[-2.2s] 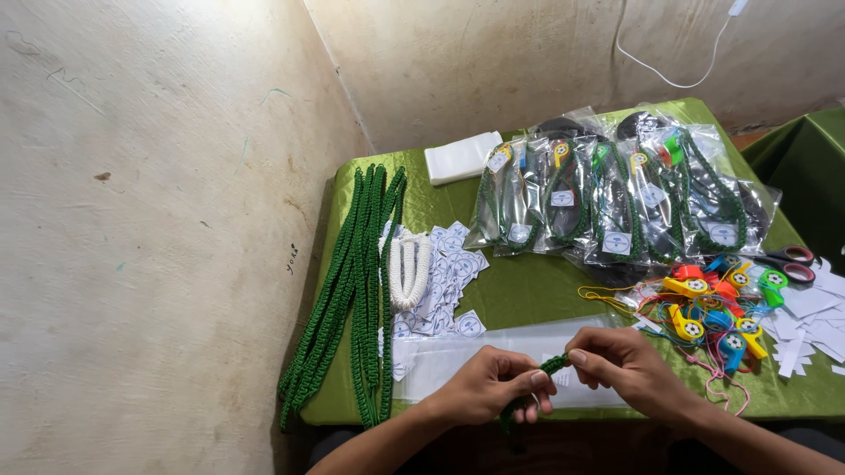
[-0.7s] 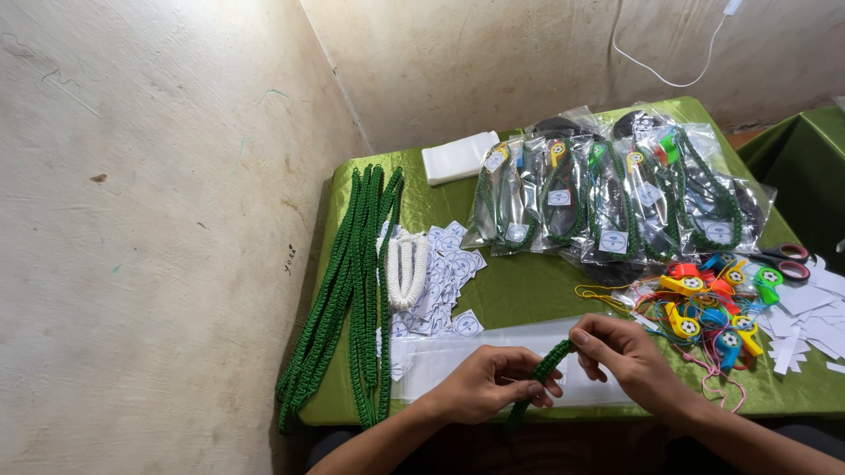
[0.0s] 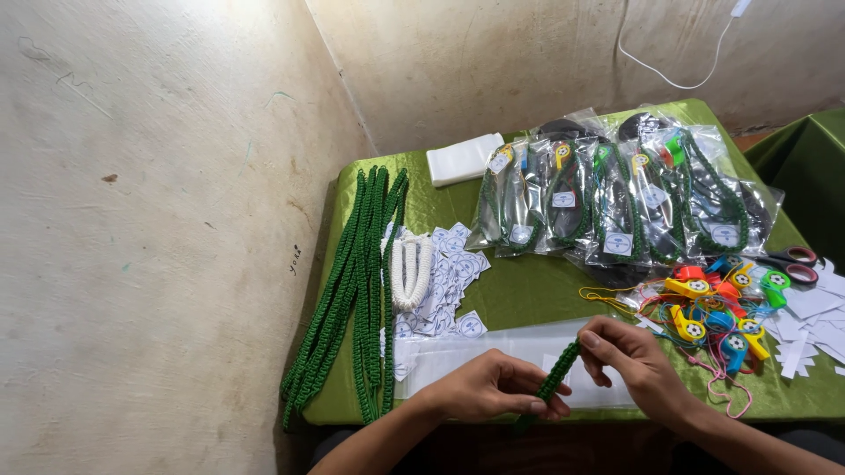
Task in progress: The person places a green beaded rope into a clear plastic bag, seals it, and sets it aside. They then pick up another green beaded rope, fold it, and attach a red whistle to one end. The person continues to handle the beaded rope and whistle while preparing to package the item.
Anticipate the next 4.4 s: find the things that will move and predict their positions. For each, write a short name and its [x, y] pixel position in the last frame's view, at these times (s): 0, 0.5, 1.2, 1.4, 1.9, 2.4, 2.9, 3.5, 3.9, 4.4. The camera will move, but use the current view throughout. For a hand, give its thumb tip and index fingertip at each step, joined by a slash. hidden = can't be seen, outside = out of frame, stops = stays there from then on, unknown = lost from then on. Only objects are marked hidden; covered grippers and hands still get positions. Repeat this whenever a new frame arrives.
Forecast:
green braided rope: [539, 401] [533, 390] [546, 391] [543, 386] [553, 387] [556, 376] [552, 375] [551, 368] [555, 372] [554, 364]
left hand: [546, 408]/[570, 394] [552, 383]/[554, 396] [553, 398]/[564, 398] [555, 384]/[556, 406] [552, 401]/[569, 399] [555, 382]/[554, 403] [551, 385]/[554, 395] [547, 377]/[555, 395] [553, 378]/[544, 412] [548, 370]/[548, 403]
right hand: [587, 337]/[587, 360] [560, 363]/[568, 386] [586, 342]/[568, 348] [558, 373]/[546, 381] [585, 349]/[566, 358] [568, 358]/[553, 370] [569, 364]/[556, 359] [581, 345]/[563, 345] [565, 367]/[549, 368] [573, 350]/[555, 350]

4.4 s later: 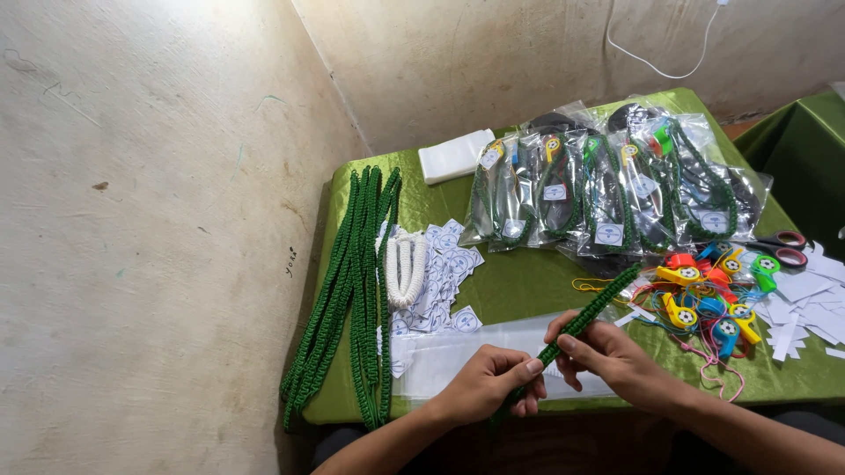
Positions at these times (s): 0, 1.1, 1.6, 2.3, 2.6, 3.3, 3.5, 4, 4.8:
green braided rope: [547, 356] [495, 350] [497, 350] [497, 350] [498, 350] [551, 358] [560, 344] [567, 338] [560, 339]
flat clear plastic bag: [507, 358] [505, 351] [506, 346] [505, 333] [506, 339] [508, 351] stops
left hand: [541, 363]/[542, 395] [506, 328]/[522, 343] [506, 330]/[522, 345] [511, 333]/[525, 349] [513, 336]/[526, 351] [544, 372]/[565, 382] [552, 370]/[562, 400] [549, 373]/[556, 398] [545, 365]/[559, 393]
right hand: [565, 342]/[548, 343] [555, 352]/[556, 349] [553, 348]/[559, 347] [554, 336]/[550, 323] [550, 359]/[547, 334] [567, 328]/[544, 333] [574, 322]/[555, 325] [573, 328]/[557, 327] [578, 306]/[560, 310]

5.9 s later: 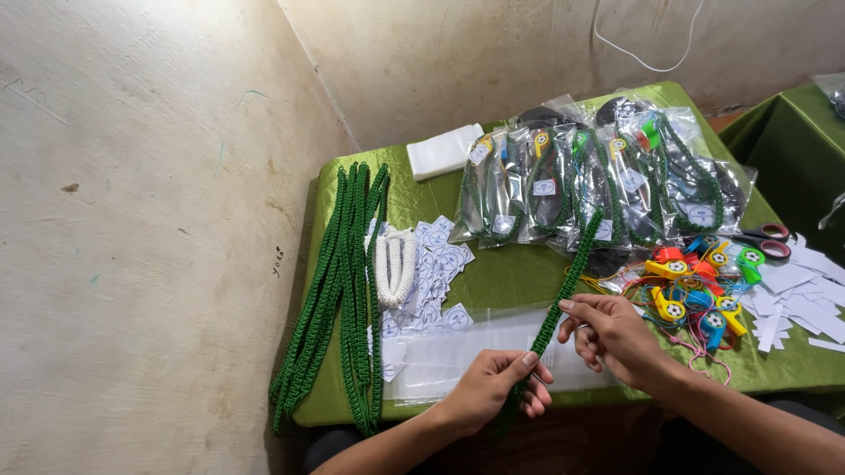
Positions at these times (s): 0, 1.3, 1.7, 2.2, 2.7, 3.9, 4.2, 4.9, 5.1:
green braided rope: [549, 325] [554, 313] [557, 308] [567, 295] [564, 294] [574, 284] [575, 284] [580, 277] [582, 271]
left hand: [536, 355]/[550, 382] [538, 367]/[554, 390] [537, 363]/[544, 391] [541, 368]/[550, 392] [538, 367]/[547, 389] [541, 366]/[551, 389] [541, 366]/[553, 390] [543, 368]/[551, 398] [544, 377]/[564, 381]
right hand: [562, 303]/[565, 321] [554, 325]/[560, 348] [544, 340]/[559, 366] [560, 314]/[568, 336] [540, 343]/[555, 372] [553, 330]/[569, 356] [560, 319]/[575, 345] [569, 307]/[580, 333] [568, 308]/[579, 334]

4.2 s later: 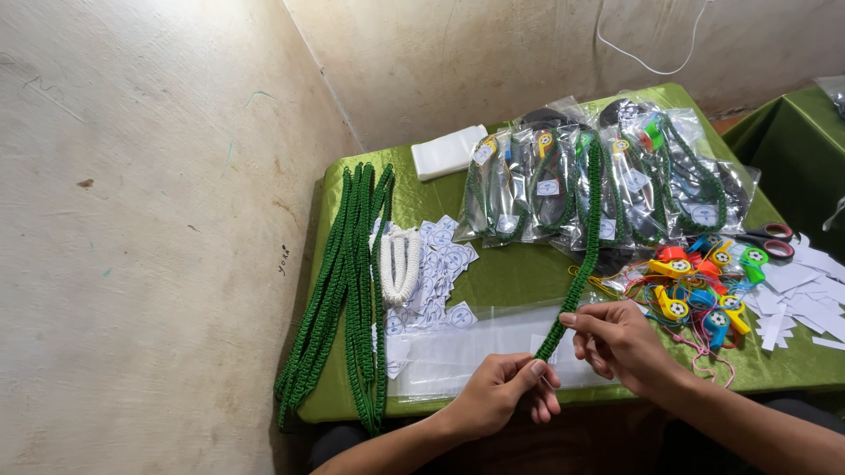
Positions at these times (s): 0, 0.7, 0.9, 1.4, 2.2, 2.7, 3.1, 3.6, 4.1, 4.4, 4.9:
green braided rope: [578, 282] [583, 276] [585, 270] [595, 267] [551, 264] [555, 263] [550, 264] [539, 263] [545, 267] [539, 269] [534, 279]
left hand: [544, 364]/[556, 388] [546, 365]/[553, 396] [546, 374]/[567, 379] [550, 382]/[540, 366] [533, 359]/[556, 368] [546, 370]/[553, 385] [543, 368]/[552, 379] [543, 368]/[540, 381] [550, 380]/[558, 368] [549, 374]/[547, 383] [546, 367]/[553, 375]
right hand: [563, 317]/[578, 344] [572, 306]/[583, 332] [571, 306]/[582, 333] [572, 303]/[580, 330] [548, 326]/[546, 336] [549, 330]/[553, 340] [546, 347]/[556, 374] [541, 394]/[542, 404] [546, 396]/[555, 418] [538, 406]/[557, 438] [542, 428]/[565, 461]

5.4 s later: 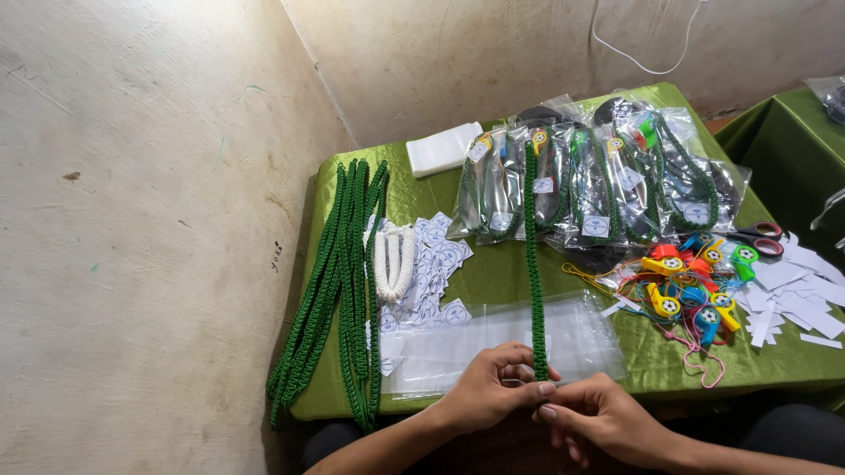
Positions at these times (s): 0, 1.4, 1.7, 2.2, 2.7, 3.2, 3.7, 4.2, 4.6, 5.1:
green braided rope: [533, 280] [533, 291] [536, 297] [528, 300] [527, 314] [526, 321] [529, 334] [523, 346] [527, 352] [529, 356]
left hand: [553, 385]/[558, 378] [547, 385]/[553, 383] [546, 394]/[554, 365] [541, 375]/[548, 369] [543, 373]/[547, 373] [545, 384]/[547, 366] [547, 386]/[549, 375] [540, 368]/[543, 363] [541, 372]/[544, 364] [543, 380]/[546, 366]
right hand: [541, 413]/[547, 434] [533, 437]/[552, 468] [532, 444]/[554, 473] [531, 448]/outside [534, 431]/[559, 469] [533, 426]/[552, 454] [534, 416]/[553, 445] [531, 433]/[550, 460] [530, 425]/[556, 459] [536, 408]/[550, 434]

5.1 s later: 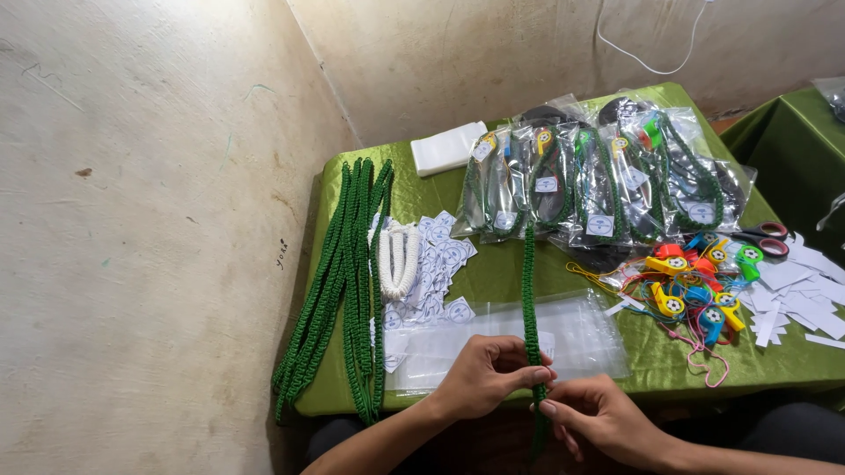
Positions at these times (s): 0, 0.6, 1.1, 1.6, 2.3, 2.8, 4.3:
green braided rope: [533, 354] [530, 364] [535, 371] [539, 373] [520, 352] [528, 360] [530, 379]
left hand: [548, 377]/[551, 364] [533, 351]/[535, 345] [540, 363]/[540, 350] [545, 364]/[547, 342] [523, 331]/[530, 325] [531, 341]/[538, 332] [533, 353]/[531, 329]
right hand: [541, 406]/[554, 431] [537, 419]/[564, 451] [537, 422]/[551, 442] [540, 427]/[541, 442] [536, 432]/[565, 447] [538, 418]/[559, 437] [534, 408]/[535, 408]

